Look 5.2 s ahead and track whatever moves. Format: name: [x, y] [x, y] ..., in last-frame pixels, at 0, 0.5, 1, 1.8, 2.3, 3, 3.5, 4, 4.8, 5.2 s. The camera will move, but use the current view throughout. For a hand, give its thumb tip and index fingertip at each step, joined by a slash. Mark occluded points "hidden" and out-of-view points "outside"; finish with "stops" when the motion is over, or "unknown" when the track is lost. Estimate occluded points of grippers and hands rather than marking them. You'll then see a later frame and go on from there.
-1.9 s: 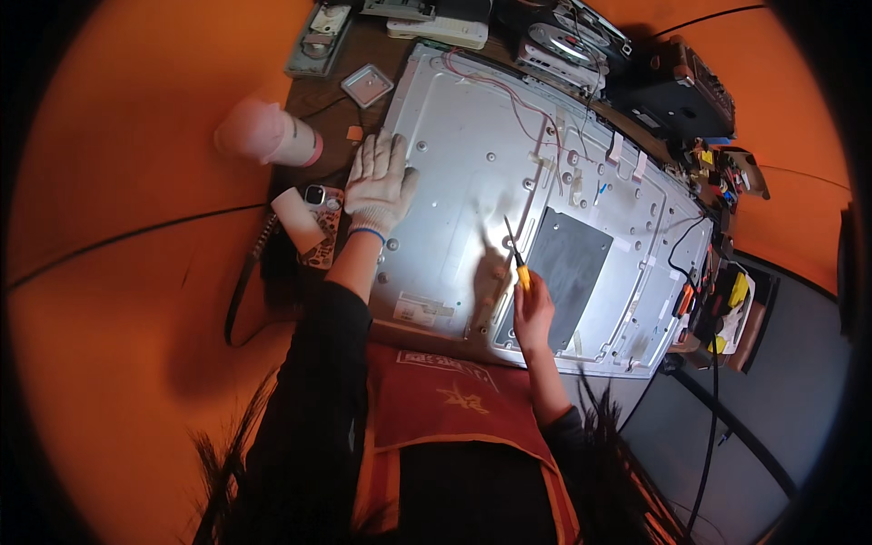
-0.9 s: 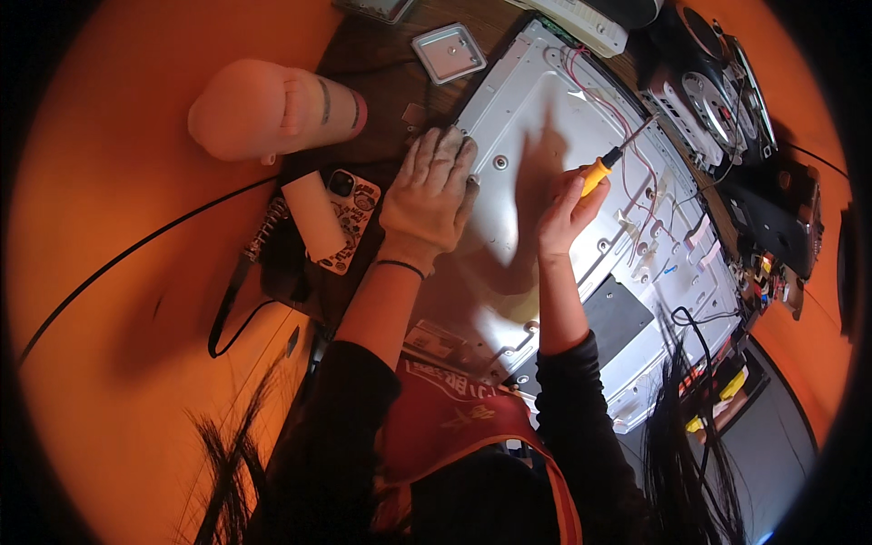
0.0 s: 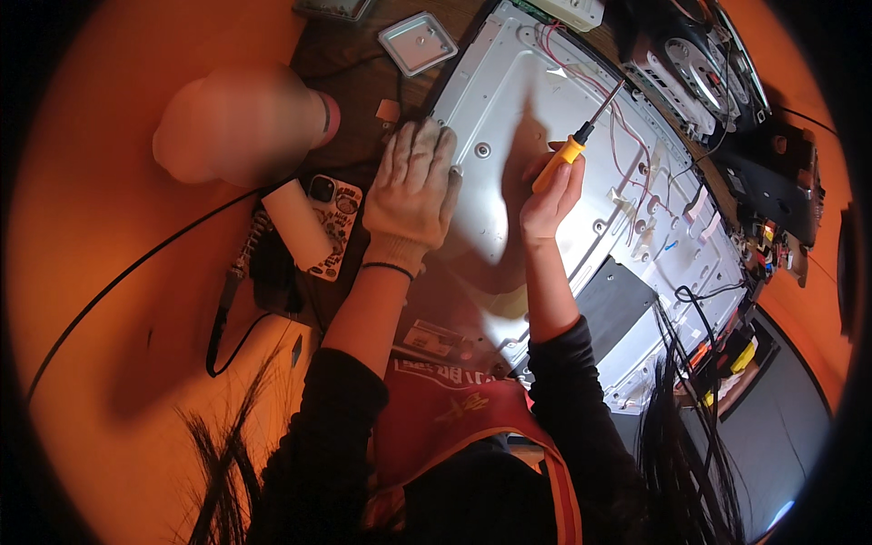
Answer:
yellow-handled screwdriver: [574, 146] [571, 146] [541, 130] [534, 116] [523, 113] stops
left hand: [454, 169]/[447, 132] [450, 173]/[442, 149] stops
right hand: [568, 161]/[551, 141] [564, 160]/[549, 140] [531, 148]/[543, 133] [528, 142]/[543, 117] [525, 125]/[542, 105] [456, 52]/[454, 48] [539, 34]/[538, 25] [519, 32]/[517, 22] [512, 27]/[507, 20] [510, 30]/[504, 19]

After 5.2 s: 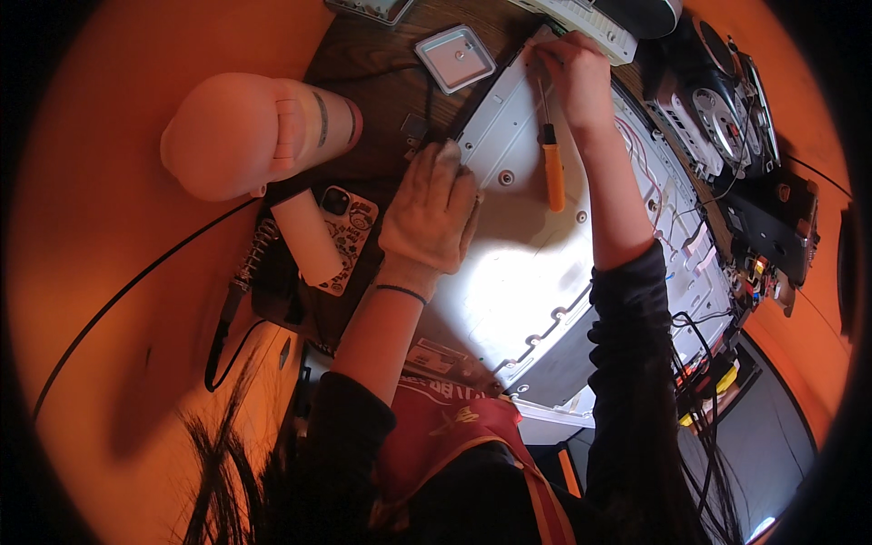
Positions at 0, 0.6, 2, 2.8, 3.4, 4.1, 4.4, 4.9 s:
yellow-handled screwdriver: [550, 147] [548, 144] [609, 45] [600, 47] [603, 49] [588, 34] [588, 15] [587, 28]
right hand: [542, 54]/[537, 42] [564, 179]/[540, 166] [626, 37]/[627, 36] [613, 38]/[621, 34] [617, 42]/[628, 38] [564, 34]/[598, 13] [585, 11]/outside [589, 23]/outside

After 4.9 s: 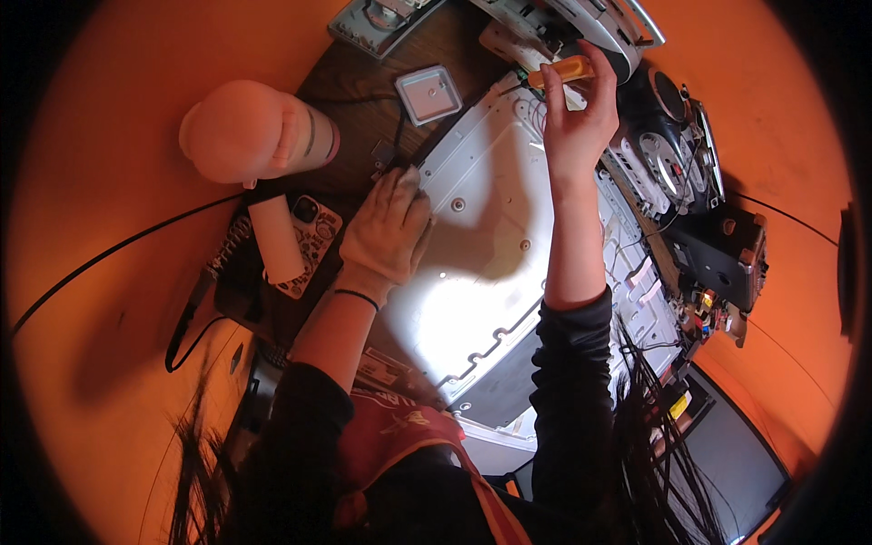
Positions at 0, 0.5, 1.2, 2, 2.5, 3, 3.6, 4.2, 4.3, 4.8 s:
yellow-handled screwdriver: [542, 78] [547, 70] [512, 40] [498, 29] [518, 41] [546, 74] [559, 76] [546, 72] [548, 74] [538, 62]
right hand: [547, 73]/[579, 44] [549, 63]/[570, 34] [514, 42]/[533, 22] [483, 55]/[511, 19] [493, 55]/[522, 20] [548, 67]/[571, 46] [553, 72]/[599, 50] [543, 63]/[584, 30] [554, 67]/[591, 34] [541, 53]/[567, 17]

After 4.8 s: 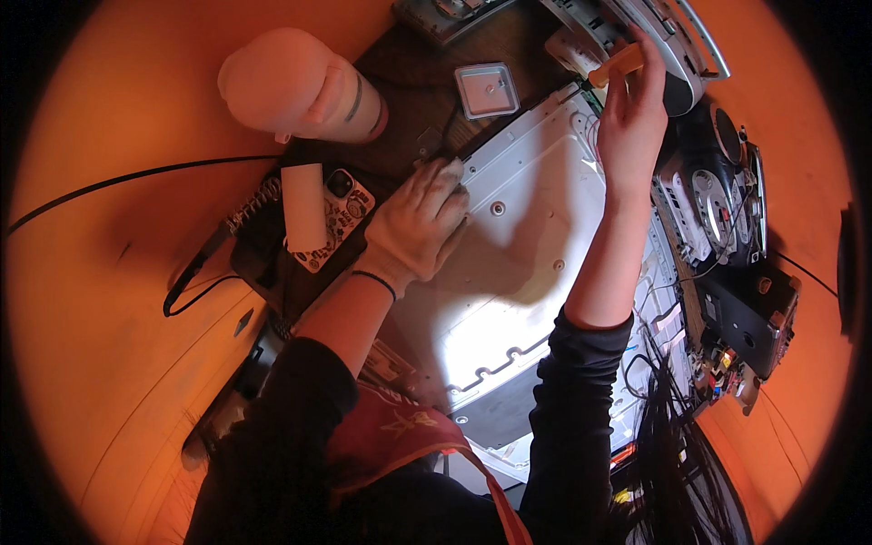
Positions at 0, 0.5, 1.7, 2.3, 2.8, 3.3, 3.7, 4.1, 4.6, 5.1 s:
yellow-handled screwdriver: [604, 75] [618, 84] [607, 79] [594, 77] [600, 82] [627, 108] [528, 82] [497, 78] [488, 232] [498, 412]
left hand: [463, 220]/[461, 197] [462, 220]/[461, 199] [463, 219]/[462, 195] [464, 219]/[461, 198] [464, 220]/[461, 199] [465, 220]/[462, 199] [463, 222]/[463, 199] [463, 219]/[461, 198] [457, 215]/[459, 189] [451, 257]/[458, 221]
right hand: [608, 66]/[638, 34] [614, 74]/[659, 49] [600, 74]/[637, 44] [584, 67]/[634, 41] [592, 73]/[633, 45] [599, 103]/[664, 81] [516, 89]/[529, 85] [505, 85]/[504, 79] [483, 236]/[494, 220] [478, 404]/[496, 399]

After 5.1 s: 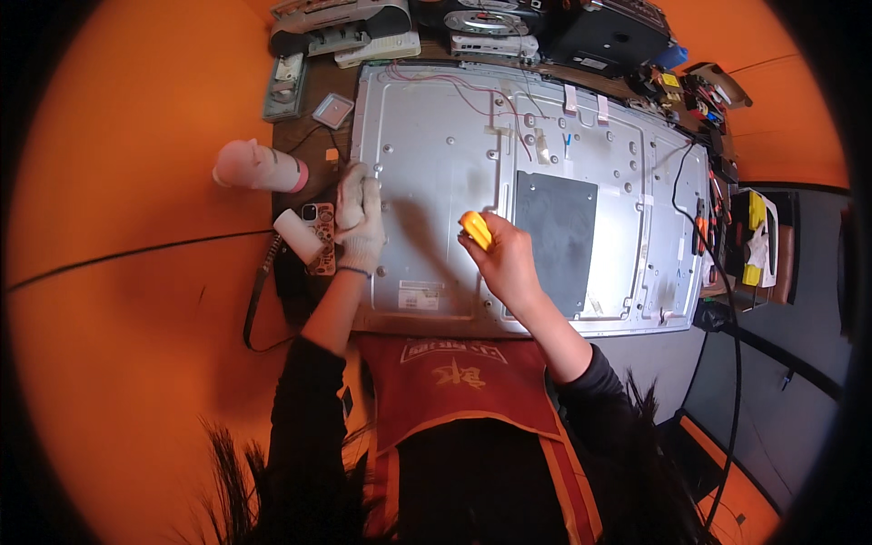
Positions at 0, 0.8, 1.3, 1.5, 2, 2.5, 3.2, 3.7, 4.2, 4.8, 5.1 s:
yellow-handled screwdriver: [480, 234] [437, 298] [534, 324] [527, 320] [520, 307] [491, 288] [482, 280] [488, 293] [499, 299] [505, 328] [501, 313]
small silver screw: hidden hidden [423, 267] [421, 266] [418, 266] [389, 261] hidden hidden [451, 325] [375, 307] [379, 305]
left hand: [374, 185]/[368, 171] [410, 253]/[427, 236] [387, 261]/[414, 240] [390, 259]/[417, 237] [391, 256]/[419, 239] [366, 244]/[391, 231] [394, 270]/[417, 245] [431, 333]/[448, 300] [365, 349]/[437, 278] [325, 302]/[379, 282] [326, 300]/[380, 279]
right hand: [460, 239]/[466, 225] [440, 291]/[441, 273] [574, 339]/[571, 314] [560, 331]/[557, 309] [548, 314]/[547, 299] [509, 304]/[506, 280] [506, 270]/[475, 270] [511, 278]/[485, 284] [516, 277]/[490, 287] [515, 359]/[520, 328] [524, 340]/[516, 304]

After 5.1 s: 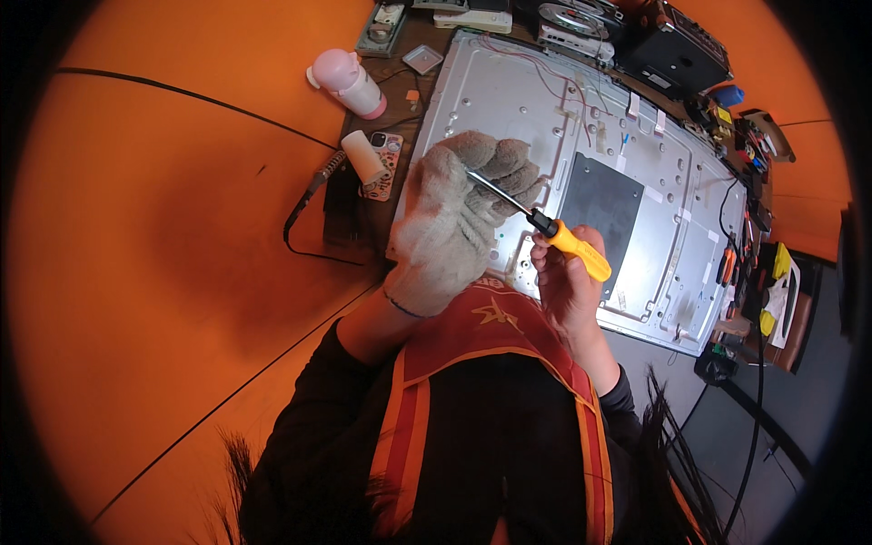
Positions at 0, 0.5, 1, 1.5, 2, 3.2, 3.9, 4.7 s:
yellow-handled screwdriver: [556, 233] [558, 230] [586, 223] [573, 212] [597, 195] [632, 259] [619, 263] [613, 279]
small silver screw: [466, 169] [511, 191] [587, 184] [522, 149] hidden hidden hidden hidden
left hand: [418, 153]/[474, 145] [490, 207]/[521, 169] [484, 202]/[490, 179] [498, 151]/[535, 129] [465, 126]/[499, 116] [414, 280]/[414, 303] [444, 295]/[462, 287] [472, 280]/[452, 278]
right hand: [572, 262]/[569, 229] [583, 227]/[559, 216] [601, 219]/[580, 211] [599, 218]/[576, 204] [621, 216]/[602, 194] [644, 269]/[629, 255] [633, 271]/[617, 258] [630, 290]/[613, 275]

